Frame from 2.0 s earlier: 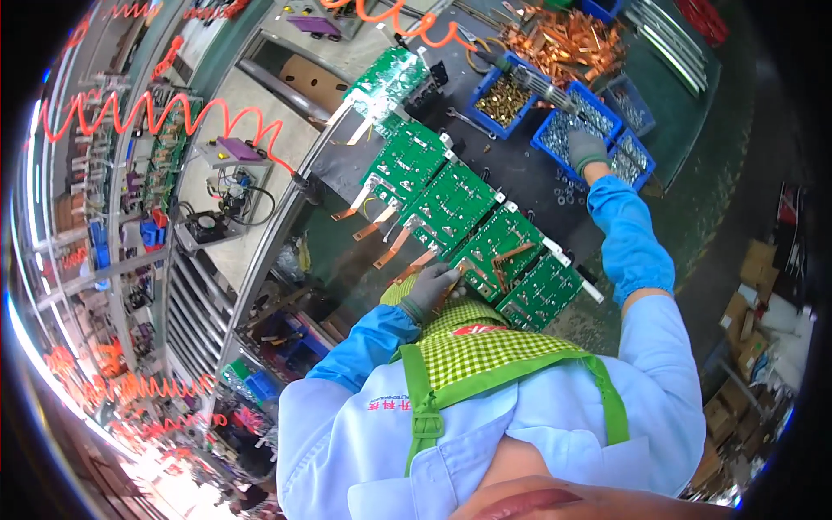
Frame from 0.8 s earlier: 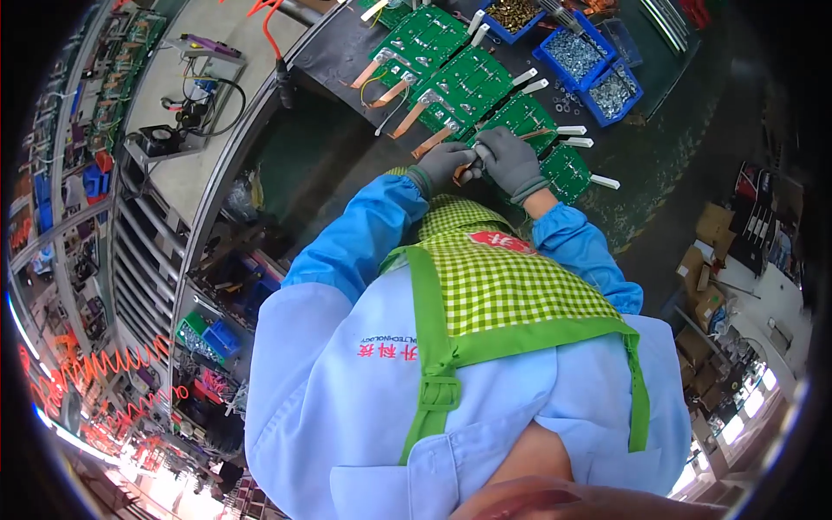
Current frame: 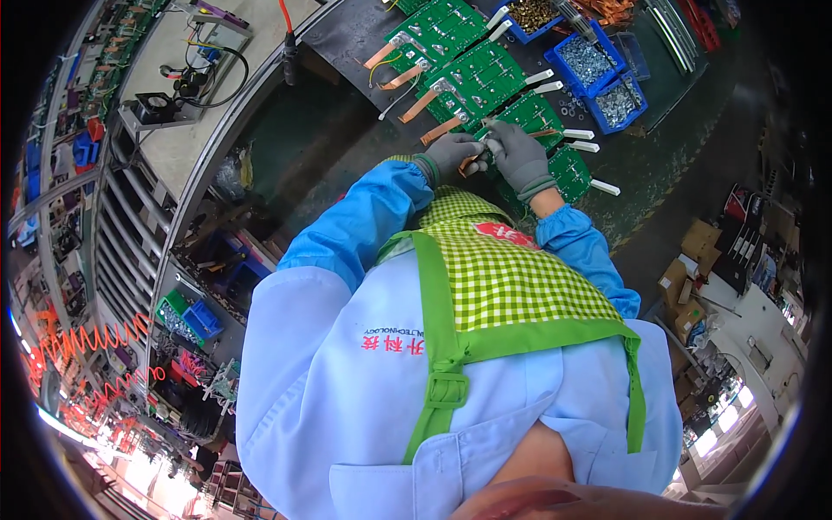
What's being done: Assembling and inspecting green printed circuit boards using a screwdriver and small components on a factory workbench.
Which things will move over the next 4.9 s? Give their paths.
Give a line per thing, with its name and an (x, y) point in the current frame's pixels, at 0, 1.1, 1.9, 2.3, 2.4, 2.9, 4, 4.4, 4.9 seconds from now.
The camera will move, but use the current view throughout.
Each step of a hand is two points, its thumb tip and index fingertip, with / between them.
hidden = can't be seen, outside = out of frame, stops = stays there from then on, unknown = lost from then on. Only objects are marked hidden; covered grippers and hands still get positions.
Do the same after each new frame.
bent copper strip: (542, 133) (542, 133) (542, 133) (542, 133) (534, 135) (538, 139) (558, 173) (560, 195) (504, 188)
bent copper strip: hidden hidden hidden hidden (542, 135) (542, 134) (555, 158) (558, 177) (558, 177)
bent copper strip: hidden hidden hidden hidden (534, 139) (531, 139) (559, 154) (565, 171) (565, 171)
left hand: (480, 145)/(484, 151) (482, 151)/(487, 153) (483, 152)/(488, 152) (477, 151)/(484, 150) (464, 154)/(472, 154) (459, 185)/(465, 179) (486, 160)/(491, 161) (489, 162)/(492, 165) (491, 158)/(501, 165)
right hand: (493, 142)/(491, 133) (488, 143)/(498, 137) (488, 147)/(495, 137) (500, 144)/(514, 142) (521, 151)/(535, 150) (526, 155)/(538, 153) (556, 192)/(560, 189) (558, 204)/(561, 194) (517, 214)/(515, 205)

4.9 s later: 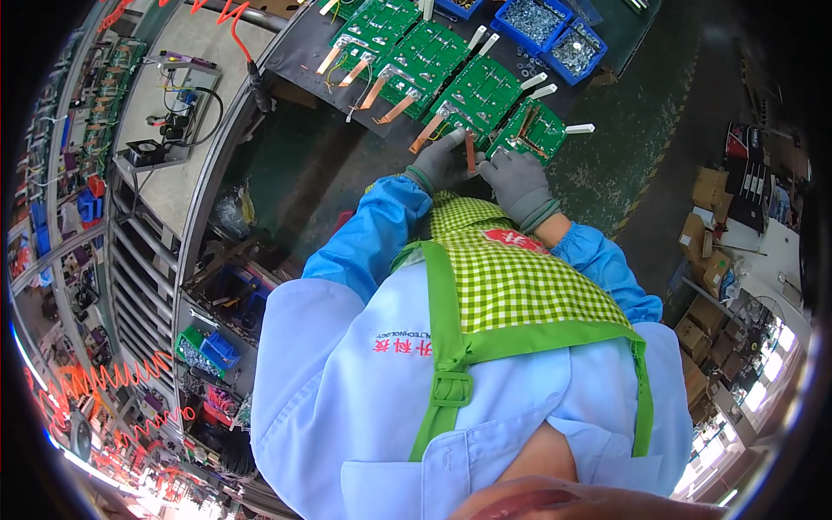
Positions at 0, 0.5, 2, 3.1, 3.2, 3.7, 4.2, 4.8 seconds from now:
bent copper strip: (471, 152) (467, 164) (450, 168) (446, 171) (449, 167) (454, 167) stops
left hand: (459, 132)/(471, 137) (469, 138)/(477, 141) (457, 149)/(458, 157) (455, 157)/(456, 165) (455, 158)/(457, 166) (461, 154)/(464, 160) (464, 147)/(464, 157) (468, 146)/(471, 148)
right hand: (493, 178)/(489, 168) (485, 179)/(480, 173) (570, 73)/(573, 63) (550, 37)/(550, 34) (536, 35)/(534, 30) (526, 34)/(523, 29) (535, 51)/(532, 44) (472, 133)/(473, 119)

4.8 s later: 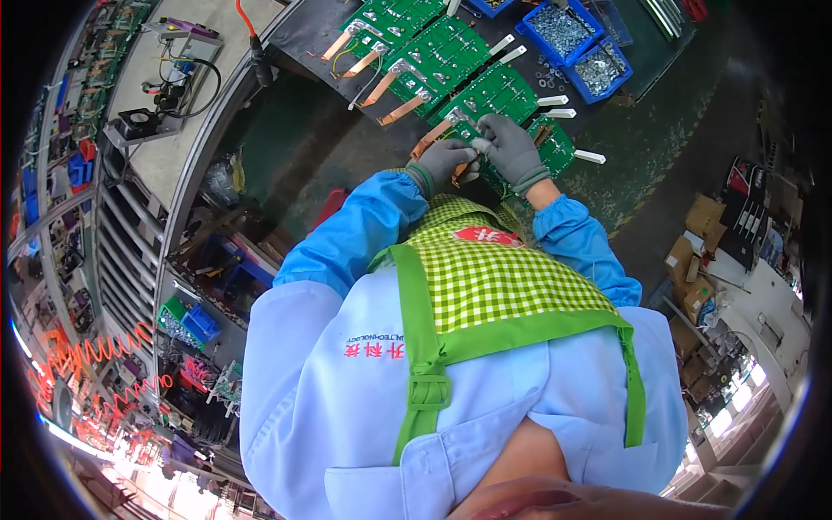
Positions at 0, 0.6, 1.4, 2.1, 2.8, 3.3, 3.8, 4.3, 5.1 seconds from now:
right hand: (480, 142)/(483, 126) (497, 120)/(493, 121) (497, 121)/(500, 111) (491, 143)/(491, 137) (488, 146)/(483, 134) (486, 146)/(490, 137) (487, 149)/(486, 141) (481, 144)/(488, 136) (485, 155)/(494, 139)

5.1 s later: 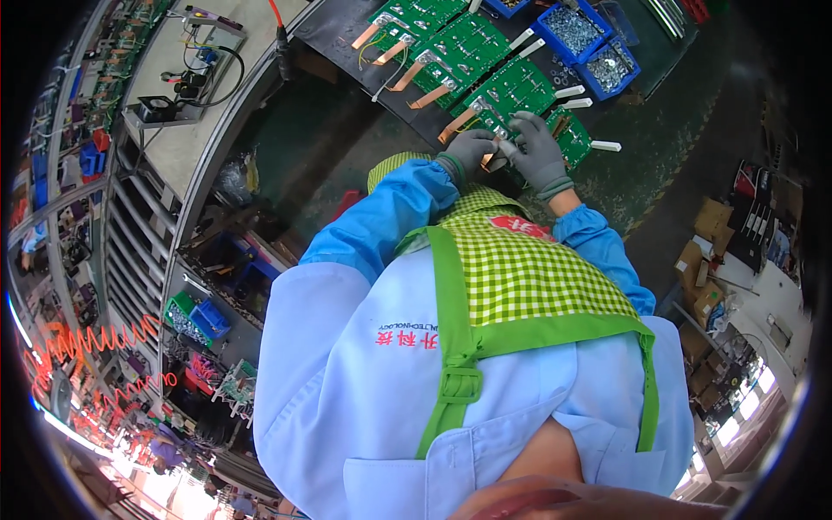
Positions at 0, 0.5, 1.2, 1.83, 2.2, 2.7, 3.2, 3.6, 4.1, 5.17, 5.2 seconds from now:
bent copper strip: (559, 126) (559, 126) (559, 126) (559, 126) (559, 126) (559, 126) (559, 126) (559, 126) (558, 138) (615, 26) (607, 25)
left hand: (493, 147)/(497, 142) (489, 148)/(494, 148) outside (481, 8)/(478, 3) (468, 39)/(461, 27) outside outside outside outside (475, 180)/(479, 176) (476, 179)/(479, 176)
right hand: (506, 145)/(514, 130) (502, 153)/(510, 148) (644, 128)/(645, 128) (631, 131)/(632, 130) (623, 110)/(622, 107) (621, 120)/(621, 119) (616, 139)/(616, 138) (635, 140)/(636, 132) (561, 148)/(562, 134) (615, 42)/(612, 44) (610, 38)/(606, 40)

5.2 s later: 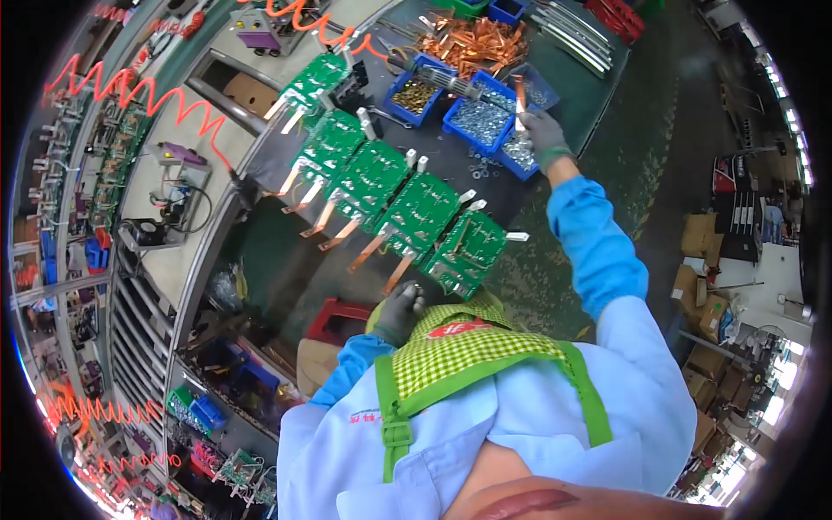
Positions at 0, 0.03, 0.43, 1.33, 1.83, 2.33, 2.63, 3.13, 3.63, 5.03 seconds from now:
bent copper strip: (520, 97) (515, 99) (519, 78) hidden hidden (444, 275) (442, 281) (432, 280) (426, 285) (430, 288)
left hand: (409, 288)/(414, 284) (409, 288)/(415, 283) (418, 283)/(425, 282) (436, 263)/(441, 268) (434, 261)/(439, 267) (431, 261)/(439, 270) (434, 266)/(443, 272) (435, 266)/(438, 273) (426, 277)/(430, 283) (429, 283)/(436, 287)
right hand: (526, 114)/(525, 116) (522, 110)/(521, 114) (529, 69)/(525, 74) (485, 255)/(487, 249) (483, 258)/(482, 249) (456, 304)/(457, 300) (452, 307)/(453, 302) (464, 270)/(471, 256) (533, 155)/(537, 143) (483, 130)/(481, 124)

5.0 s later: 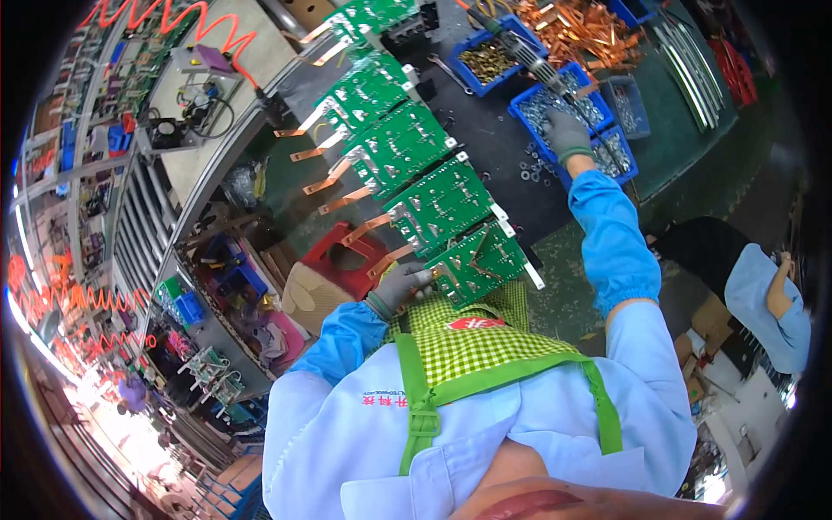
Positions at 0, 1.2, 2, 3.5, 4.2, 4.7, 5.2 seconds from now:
left hand: (427, 272)/(434, 276) (444, 254)/(450, 260) (447, 251)/(452, 260) (440, 264)/(447, 264) stops
right hand: (549, 126)/(550, 118) (446, 261)/(448, 249) (451, 265)/(453, 258) (444, 262)/(449, 250) (441, 268)/(444, 260) (440, 271)/(455, 258) (446, 267)/(449, 257)

